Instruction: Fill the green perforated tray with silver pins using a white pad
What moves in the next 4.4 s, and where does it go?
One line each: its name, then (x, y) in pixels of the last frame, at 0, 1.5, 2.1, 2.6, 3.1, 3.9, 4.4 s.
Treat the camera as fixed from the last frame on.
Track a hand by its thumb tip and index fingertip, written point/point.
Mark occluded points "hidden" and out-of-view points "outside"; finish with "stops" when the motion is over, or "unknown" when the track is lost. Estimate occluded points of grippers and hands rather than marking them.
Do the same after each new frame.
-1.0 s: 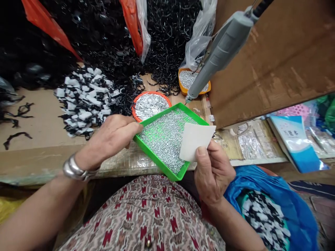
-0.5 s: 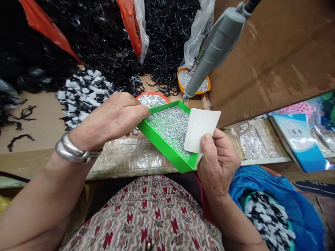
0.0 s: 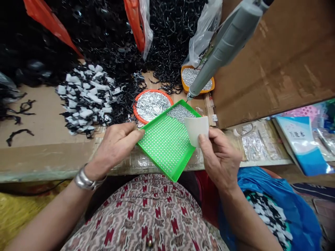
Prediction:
green perforated tray: (170, 140) (175, 150) stops
white pad: (197, 130) (182, 119) (192, 126) (193, 124) (184, 120) stops
left hand: (141, 131)/(130, 144) (148, 157)/(141, 168) (148, 158)/(142, 169) (148, 158)/(142, 169) (153, 162)/(142, 172) stops
right hand: (201, 137)/(197, 134) (186, 122)/(183, 118) (196, 129)/(193, 129) (199, 126)/(196, 125) (189, 123)/(187, 123) (186, 123)/(187, 126) (189, 125)/(188, 126)

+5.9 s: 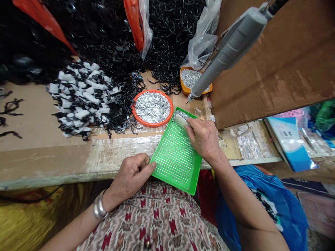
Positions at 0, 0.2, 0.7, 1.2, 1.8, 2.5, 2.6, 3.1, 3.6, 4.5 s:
green perforated tray: (178, 152) (178, 152) (177, 152) (178, 152) (177, 152) (178, 152) (177, 152) (178, 151) (180, 150) (194, 128)
white pad: (182, 121) (181, 121) (180, 121) (180, 122) (182, 121) (179, 124) (181, 120) (185, 122) (186, 122) (188, 105)
left hand: (154, 163)/(143, 173) (154, 162)/(143, 173) (154, 162)/(143, 172) (154, 162)/(143, 173) (154, 163)/(143, 172) (154, 162)/(144, 172) (154, 162)/(143, 172) (154, 163)/(144, 173) (159, 163)/(147, 174) (183, 149)/(177, 163)
right hand: (188, 125)/(186, 125) (188, 125)/(186, 126) (186, 125)/(184, 125) (186, 125)/(184, 125) (187, 125)/(185, 125) (185, 125)/(182, 123) (186, 123)/(183, 120) (199, 123)/(200, 116) (201, 150)/(199, 143) (211, 125)/(210, 121)

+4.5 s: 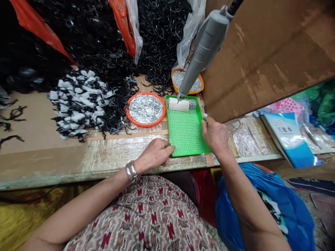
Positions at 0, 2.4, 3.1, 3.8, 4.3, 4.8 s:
small black and white plastic part: hidden hidden hidden (97, 145) (102, 149) (103, 149)
left hand: (174, 147)/(168, 160) (119, 224)/(127, 214) (83, 134)/(82, 133) (98, 148)/(102, 136) (98, 151)/(107, 143) (105, 151)/(109, 139)
right hand: (203, 123)/(203, 120) (162, 131)/(158, 126) (144, 114)/(142, 118) (130, 139)/(130, 140) (129, 142)/(128, 146) (128, 143)/(127, 146)

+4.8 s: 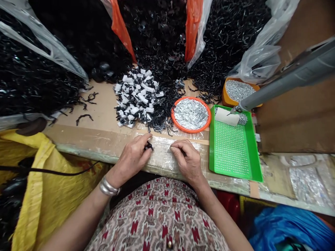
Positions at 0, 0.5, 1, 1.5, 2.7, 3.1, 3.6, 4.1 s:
small black and white plastic part: (149, 146) (170, 151) (171, 151) (172, 151) (167, 155) (166, 154) (167, 151) (164, 147)
left hand: (150, 148)/(154, 138) (173, 150)/(175, 146) (174, 150)/(176, 146) (174, 150)/(177, 145) (167, 155)/(169, 148) (166, 155)/(168, 148) (169, 157)/(168, 146) (166, 152)/(166, 141)
right hand: (174, 147)/(172, 150) (179, 147)/(177, 148) (179, 146)/(177, 149) (180, 146)/(178, 148) (170, 151)/(168, 149) (171, 152)/(169, 150) (172, 151)/(170, 151) (165, 152)/(167, 142)

